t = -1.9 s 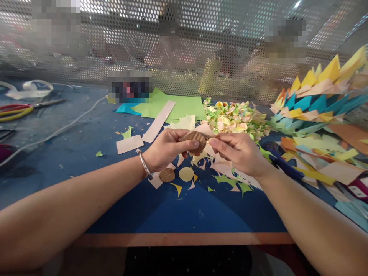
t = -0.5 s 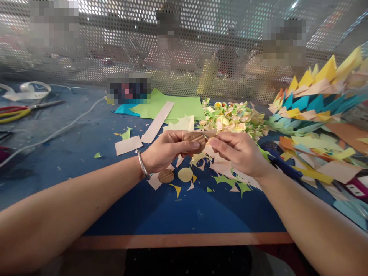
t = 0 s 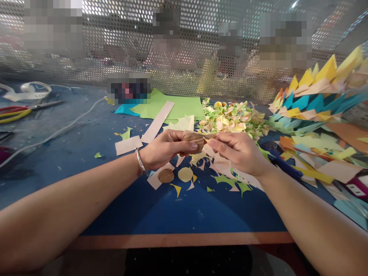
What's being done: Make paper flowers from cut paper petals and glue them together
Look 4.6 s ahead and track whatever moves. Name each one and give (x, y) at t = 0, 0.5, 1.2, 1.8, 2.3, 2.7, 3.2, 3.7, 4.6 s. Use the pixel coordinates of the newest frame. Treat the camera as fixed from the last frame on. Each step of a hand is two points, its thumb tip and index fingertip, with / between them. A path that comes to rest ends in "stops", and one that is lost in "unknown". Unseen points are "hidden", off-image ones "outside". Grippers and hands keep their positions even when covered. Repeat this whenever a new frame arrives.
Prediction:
peach-brown creased paper circle: (194, 143) (193, 145) (194, 147) (194, 147) (195, 149) (196, 150) (193, 137) (196, 138) (197, 140)
left hand: (202, 148)/(191, 154) (202, 152)/(181, 156) (200, 156)/(190, 158) (198, 156)/(191, 159) (200, 159)/(199, 161) (203, 159)/(204, 160) (198, 141)/(198, 142) (201, 143)/(201, 144) (202, 147)/(204, 147)
right hand: (208, 143)/(227, 156) (207, 145)/(227, 157) (206, 148)/(221, 160) (206, 148)/(219, 160) (205, 147)/(214, 152) (200, 152)/(206, 151) (207, 141)/(208, 150) (209, 140)/(212, 153) (209, 143)/(218, 156)

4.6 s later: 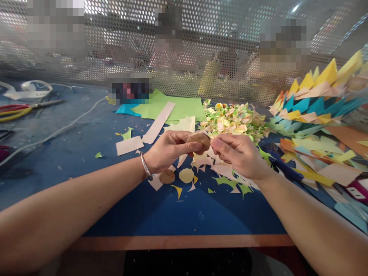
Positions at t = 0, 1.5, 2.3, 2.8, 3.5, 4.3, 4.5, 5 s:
peach-brown creased paper circle: (199, 142) (198, 142) (196, 144) (196, 147) (197, 152) (195, 154) stops
small metal snips: (211, 140) (210, 139) (209, 142) (208, 144) (207, 147) stops
left hand: (205, 148)/(207, 149) (204, 147)/(200, 156) (201, 151)/(204, 153) (201, 154)/(205, 155) (201, 160)/(205, 161) (200, 163)/(203, 166) (199, 163)/(202, 167) (194, 165)/(204, 168)
right hand: (211, 144)/(220, 158) (211, 144)/(225, 158) (209, 147)/(226, 159) (210, 149)/(225, 161) (207, 152)/(221, 163) stops

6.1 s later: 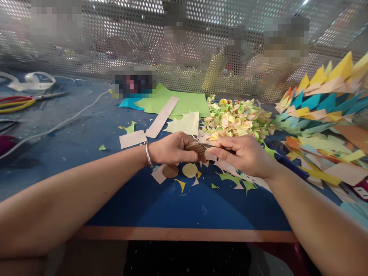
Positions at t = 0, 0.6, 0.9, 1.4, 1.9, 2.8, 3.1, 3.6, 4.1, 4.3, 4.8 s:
peach-brown creased paper circle: (197, 150) (197, 152) (201, 165) (198, 166) (198, 166) (198, 165) (202, 160) (199, 145) (201, 150) stops
small metal snips: (210, 144) (210, 141) (211, 139) (214, 144) (212, 145) (216, 145) (218, 145) (217, 152) (219, 150) (219, 151) (222, 148)
left hand: (194, 159)/(203, 164) (199, 162)/(203, 166) (205, 170)/(209, 159) unknown
right hand: (209, 152)/(230, 160) (212, 146)/(232, 156) (210, 146)/(228, 152) (207, 151)/(224, 154) (207, 151)/(224, 155) (211, 150)/(227, 152) (212, 150)/(228, 152) (208, 153)/(206, 148) (207, 154)/(210, 156) (207, 155)/(210, 157) (207, 152)/(210, 154)

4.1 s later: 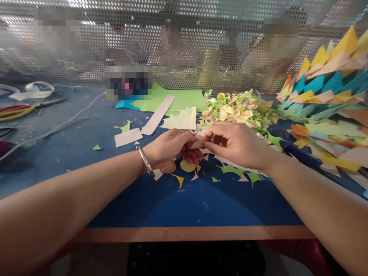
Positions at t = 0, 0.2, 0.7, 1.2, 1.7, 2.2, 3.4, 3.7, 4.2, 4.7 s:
peach-brown creased paper circle: (198, 142) (198, 143) (199, 140) (201, 139) (201, 138) (203, 135) (202, 141) (200, 143) (193, 136) (195, 133)
left hand: (195, 142)/(201, 153) (199, 154)/(199, 156) (204, 146)/(197, 155) (204, 142)/(198, 154) (204, 140)/(199, 149) (206, 139)/(199, 148) (200, 144)/(197, 141) (204, 150)/(203, 148) (198, 131)/(194, 132) (198, 134)/(194, 134)
right hand: (204, 145)/(208, 147) (204, 146)/(208, 148) (203, 143)/(207, 145) (203, 139)/(207, 145) (203, 139)/(210, 145) (205, 142)/(209, 145) (209, 147)/(217, 149) (206, 150)/(216, 152) (207, 141)/(202, 139) (205, 139)/(202, 141)

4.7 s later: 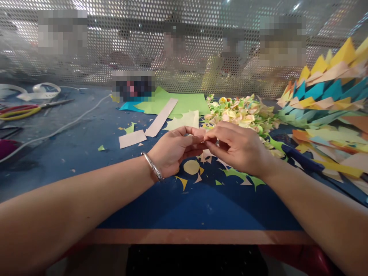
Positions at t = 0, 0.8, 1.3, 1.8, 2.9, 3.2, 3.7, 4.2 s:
peach-brown creased paper circle: (200, 136) (206, 135) (207, 135) (207, 136) (206, 144) (206, 142) (209, 143) (209, 136)
left hand: (203, 137)/(199, 137) (212, 137)/(207, 136) (211, 136)/(206, 138) (211, 138)/(208, 141) (212, 145)/(208, 153) (213, 148)/(206, 153) (210, 149)/(205, 159) (209, 140)/(207, 144)
right hand: (210, 142)/(206, 144) (208, 140)/(212, 142) (209, 140)/(214, 143) (209, 138)/(213, 140) (210, 142)/(215, 145) (209, 143)/(214, 144) (207, 145)/(217, 146) (210, 137)/(218, 140)

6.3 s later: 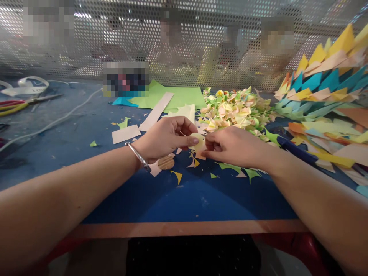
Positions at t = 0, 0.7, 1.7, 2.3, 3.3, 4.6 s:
pale yellow paper circle: (197, 143) (196, 136) (199, 134) (196, 139) (195, 131) (193, 136)
left hand: (200, 141)/(196, 136) (198, 132)/(200, 138) (200, 135)/(198, 140) (192, 143)/(190, 147) (193, 136)/(189, 141) (199, 131)/(195, 132)
right hand: (203, 155)/(214, 153) (204, 137)/(207, 141) (203, 136)/(207, 141) (201, 140)/(207, 144) (210, 136)/(211, 137) (210, 131)/(213, 138)

